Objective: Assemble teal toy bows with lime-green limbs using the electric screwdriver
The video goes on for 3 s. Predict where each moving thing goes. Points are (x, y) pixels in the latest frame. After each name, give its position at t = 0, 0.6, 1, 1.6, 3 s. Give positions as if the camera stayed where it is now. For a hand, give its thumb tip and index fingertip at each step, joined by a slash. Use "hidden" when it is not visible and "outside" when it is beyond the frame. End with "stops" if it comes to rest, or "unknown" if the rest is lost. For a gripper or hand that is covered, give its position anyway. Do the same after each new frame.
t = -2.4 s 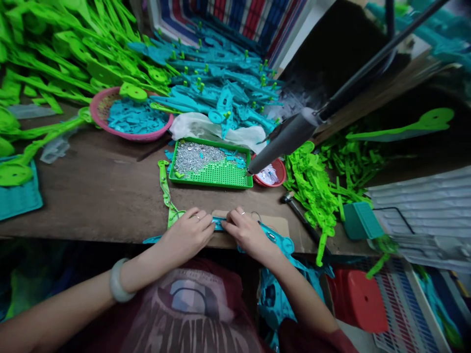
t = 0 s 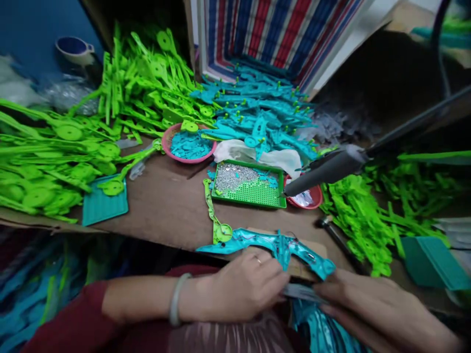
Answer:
lime-green limb half: (213, 214) (208, 199) (208, 200) (210, 203) (213, 213)
translucent plastic blade: (300, 292) (194, 212) (196, 214) (200, 212) (203, 213)
left hand: (284, 298)/(286, 275) (196, 219)/(206, 211) (196, 217)/(208, 210) (200, 215)/(209, 208) (213, 223)/(207, 220)

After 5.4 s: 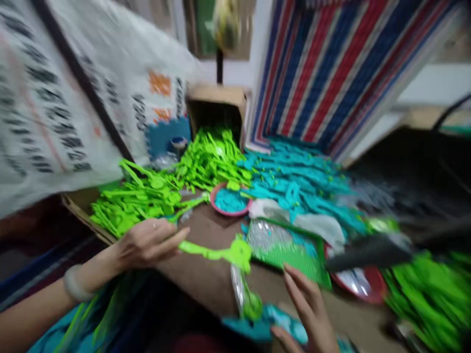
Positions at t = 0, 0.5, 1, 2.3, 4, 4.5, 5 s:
lime-green limb cover: (217, 254) (252, 275) (240, 280) (237, 283) (240, 274) (239, 274) (240, 270)
gray electric screwdriver: (372, 252) (372, 252) (372, 252) (372, 252) (272, 218) (249, 217) (270, 220)
left hand: (173, 240)/(183, 230) (221, 258)/(223, 242) (237, 338)/(241, 299) (232, 341)/(245, 312) (242, 321)/(256, 309) stops

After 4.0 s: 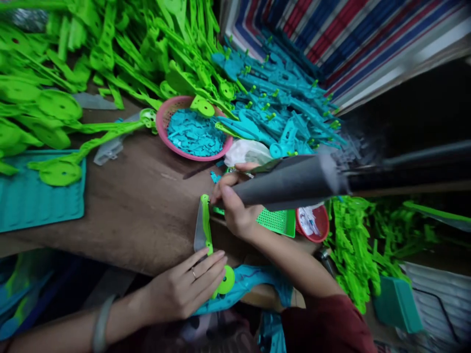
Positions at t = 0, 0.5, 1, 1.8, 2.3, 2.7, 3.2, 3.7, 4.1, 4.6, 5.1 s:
lime-green limb cover: (208, 235) (195, 233) (234, 245) (236, 242) (198, 233) (215, 247) (235, 233) (233, 246) (215, 278) (174, 293) (181, 318)
gray electric screwdriver: (283, 184) (233, 171) (268, 179) (324, 193) (324, 194) (324, 194) (324, 194) (325, 194) (374, 231) outside outside
left hand: (211, 289)/(227, 270) (209, 288)/(226, 271) (209, 287)/(228, 273) (207, 291)/(226, 277) (209, 295)/(221, 283) (205, 295)/(223, 280) (206, 294)/(224, 279) (207, 286)/(227, 278) (209, 286)/(225, 282) (212, 292)/(226, 284) (213, 298)/(225, 287)
right hand: (225, 186)/(226, 172) (194, 182)/(201, 187) unknown

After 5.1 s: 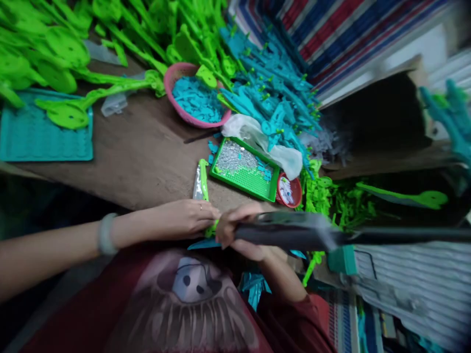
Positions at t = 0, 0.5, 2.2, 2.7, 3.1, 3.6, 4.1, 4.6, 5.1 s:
teal toy bow body: (206, 244) (245, 226) (239, 221) stops
translucent plastic blade: (197, 184) (179, 170) hidden hidden hidden (165, 155) stops
lime-green limb cover: (205, 186) (186, 168) hidden hidden hidden (176, 157) stops
gray electric screwdriver: (283, 231) (388, 234) stops
lime-green limb half: hidden hidden hidden hidden hidden (305, 213) (294, 208) (269, 220) (253, 254)
left hand: (209, 231)/(218, 227) (203, 220)/(208, 209) (323, 221)/(324, 223) unknown
right hand: (258, 242)/(257, 214) (308, 248)/(319, 251) (320, 262)/(322, 257) (325, 233)/(324, 230) (340, 255)/(342, 251) (308, 246)/(299, 239) (303, 234)/(297, 233) (281, 236)/(276, 237) (264, 254)/(259, 253)

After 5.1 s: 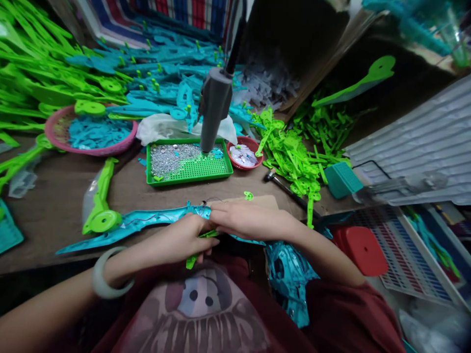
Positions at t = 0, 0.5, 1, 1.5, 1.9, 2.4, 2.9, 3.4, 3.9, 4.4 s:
lime-green limb half: (210, 234) (208, 232) (210, 236) (206, 200) (208, 199) (212, 209) (215, 213) (213, 204) (217, 206) (218, 207)
left hand: (220, 240)/(215, 252) (224, 232)/(217, 246) (223, 240)/(216, 252) (212, 210)/(212, 220) (210, 213)/(209, 226) (213, 231)/(215, 239) (218, 216)/(214, 236) (214, 210)/(208, 229) (212, 215)/(213, 222) (214, 217)/(213, 221)
right hand: (216, 229)/(213, 231) (214, 224)/(217, 227) (214, 230)/(216, 231) (237, 205)/(233, 197) (227, 211)/(218, 204) (224, 204)/(224, 207) (234, 195)/(226, 191) (224, 204)/(221, 205) stops

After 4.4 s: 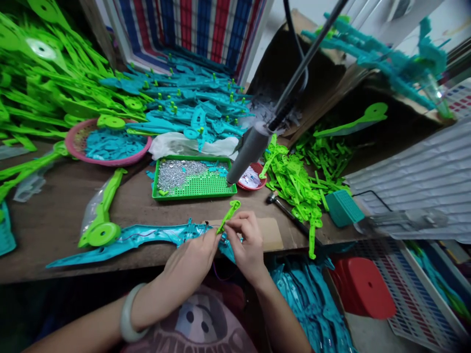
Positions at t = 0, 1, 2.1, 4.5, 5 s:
lime-green limb half: (221, 228) (322, 210) (245, 240) (243, 235) (241, 240)
left hand: (215, 239)/(213, 243) (251, 238)/(254, 237) (225, 243)/(229, 244) (214, 261)/(221, 255) unknown
right hand: (228, 227)/(224, 229) (329, 216)/(319, 211) (266, 211)/(269, 212) (249, 228)/(246, 226) unknown

